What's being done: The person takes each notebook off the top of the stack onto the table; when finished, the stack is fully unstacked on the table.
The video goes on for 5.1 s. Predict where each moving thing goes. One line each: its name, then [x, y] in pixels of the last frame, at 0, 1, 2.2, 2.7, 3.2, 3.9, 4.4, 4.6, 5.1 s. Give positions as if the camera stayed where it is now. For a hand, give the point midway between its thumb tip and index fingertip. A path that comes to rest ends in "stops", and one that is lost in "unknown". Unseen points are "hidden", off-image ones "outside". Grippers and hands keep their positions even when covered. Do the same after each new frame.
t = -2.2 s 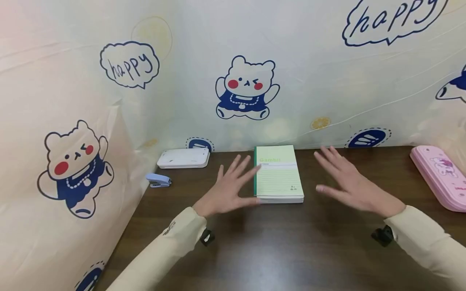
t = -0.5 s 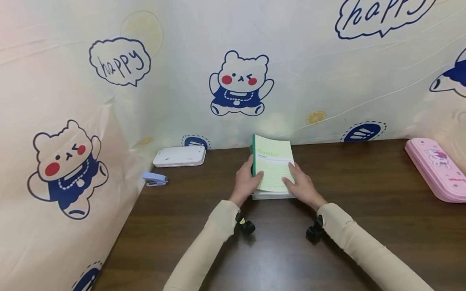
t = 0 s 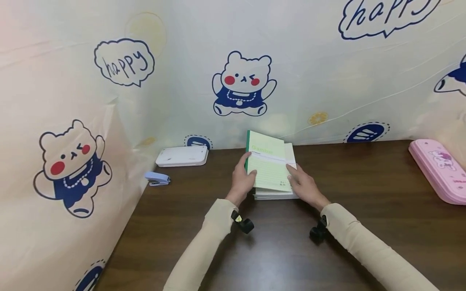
green Gambit notebook: [267, 161] [231, 173] stops
beige Gambit notebook: hidden [275, 168] [276, 167] [281, 166] [282, 160] [322, 165] [319, 170] stops
left hand: [245, 161] [210, 175] [252, 168] stops
right hand: [282, 170] [282, 171] [282, 170] [293, 168] [296, 161] [334, 166] [320, 170] [292, 169] [281, 174]

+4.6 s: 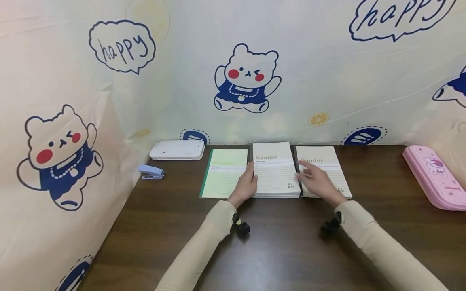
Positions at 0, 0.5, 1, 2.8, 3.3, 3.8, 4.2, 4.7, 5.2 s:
beige Gambit notebook: [275, 167] [275, 167] [276, 166] hidden [376, 174] stops
beige Gambit notebook: hidden hidden hidden [275, 168] [275, 168] [275, 168] [277, 165] [268, 163] [219, 232]
left hand: [248, 168] [248, 167] [248, 168] [247, 169] [247, 168] [247, 168] [255, 163] [247, 163] [195, 232]
right hand: [291, 169] [280, 173] [285, 172] unknown

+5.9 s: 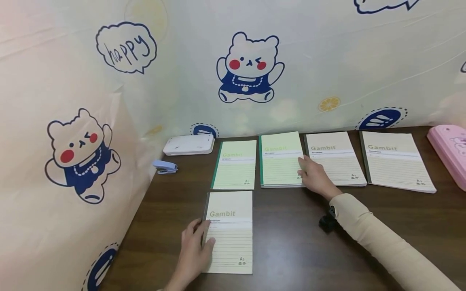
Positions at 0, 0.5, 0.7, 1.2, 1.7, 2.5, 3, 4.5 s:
green Gambit notebook: [282, 158] [282, 158] [282, 158] [283, 157] [284, 154] [313, 207] [294, 231] [293, 232]
left hand: [205, 227] [256, 165] [260, 161] [255, 160] [255, 161] stops
right hand: [294, 163] [293, 164] [291, 163] [292, 157] [291, 153] [326, 207] [300, 235] [291, 163]

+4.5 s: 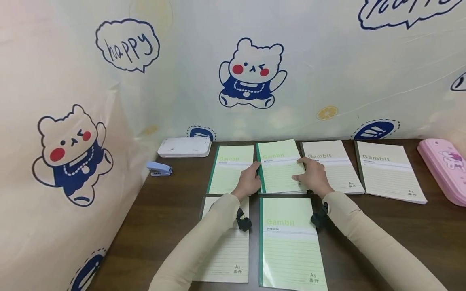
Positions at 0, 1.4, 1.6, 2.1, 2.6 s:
green Gambit notebook: [281, 165] [363, 243] stops
right hand: [289, 169] [377, 251] [371, 256] [319, 196] unknown

